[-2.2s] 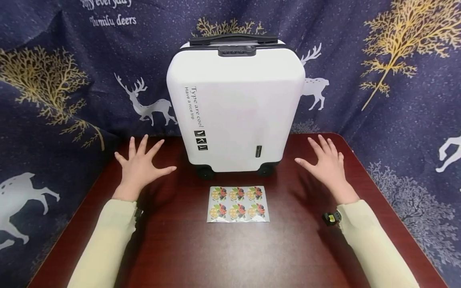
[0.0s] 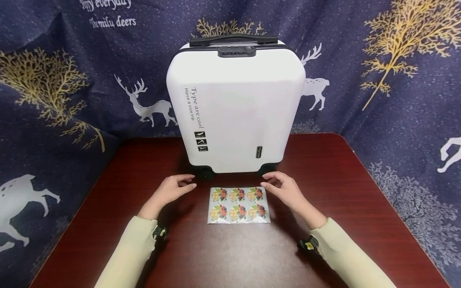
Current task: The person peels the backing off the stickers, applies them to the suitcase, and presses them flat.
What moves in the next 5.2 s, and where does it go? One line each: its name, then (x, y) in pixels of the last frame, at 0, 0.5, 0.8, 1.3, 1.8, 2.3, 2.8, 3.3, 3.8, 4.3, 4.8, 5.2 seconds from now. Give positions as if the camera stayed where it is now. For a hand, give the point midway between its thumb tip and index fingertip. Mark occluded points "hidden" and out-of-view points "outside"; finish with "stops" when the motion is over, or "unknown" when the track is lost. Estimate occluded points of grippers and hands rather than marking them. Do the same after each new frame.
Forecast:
left hand: (192, 182) (198, 183) (202, 184) (206, 186) (209, 187) (211, 189) (210, 189) (212, 190) (212, 188) (212, 189) stops
right hand: (263, 181) (250, 186) (245, 187) (236, 184) (229, 187) (224, 191) stops

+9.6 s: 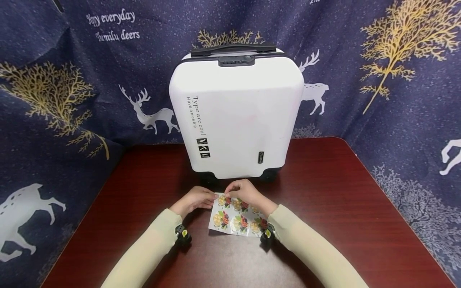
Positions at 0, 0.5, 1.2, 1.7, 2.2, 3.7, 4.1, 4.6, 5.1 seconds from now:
floral sticker: (224, 201) (224, 201) (226, 202) (227, 202) (228, 201) (231, 197) (227, 190) (223, 178) (220, 164)
right hand: (224, 195) (225, 196) (226, 196) (228, 196) (229, 196) (232, 192) (231, 186) (228, 173) (225, 160)

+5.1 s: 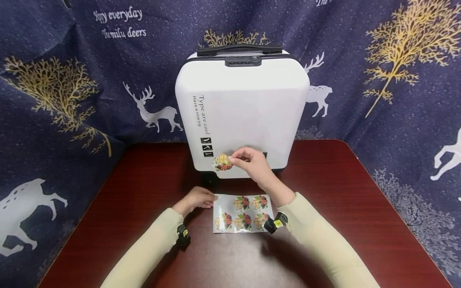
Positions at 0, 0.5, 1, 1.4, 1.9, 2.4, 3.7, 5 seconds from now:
floral sticker: (223, 163) (220, 156) (219, 149) (218, 141) (217, 135) (213, 127) (215, 117) (215, 114)
right hand: (229, 160) (227, 152) (226, 145) (225, 138) (223, 132) (220, 124) (221, 115) (221, 111)

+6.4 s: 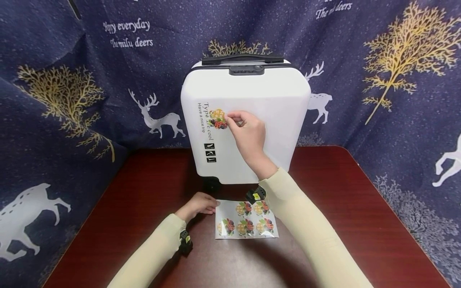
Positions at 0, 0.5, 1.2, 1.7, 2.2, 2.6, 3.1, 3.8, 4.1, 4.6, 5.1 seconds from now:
right hand: (225, 115) (225, 115) (226, 116) (226, 118) (226, 122) (226, 129) (230, 144) (240, 168) (244, 180) (249, 191) (251, 198)

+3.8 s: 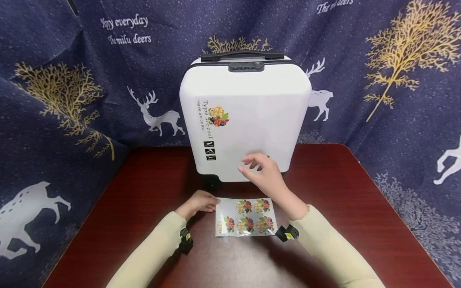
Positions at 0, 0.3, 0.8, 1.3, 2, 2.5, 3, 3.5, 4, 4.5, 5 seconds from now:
left hand: (218, 204) (218, 204) (218, 204) (218, 203) (218, 203) (218, 201) (218, 200) (217, 201) (224, 195) (234, 197) (234, 200)
right hand: (240, 166) (243, 178) (249, 189) (251, 196) (251, 200) stops

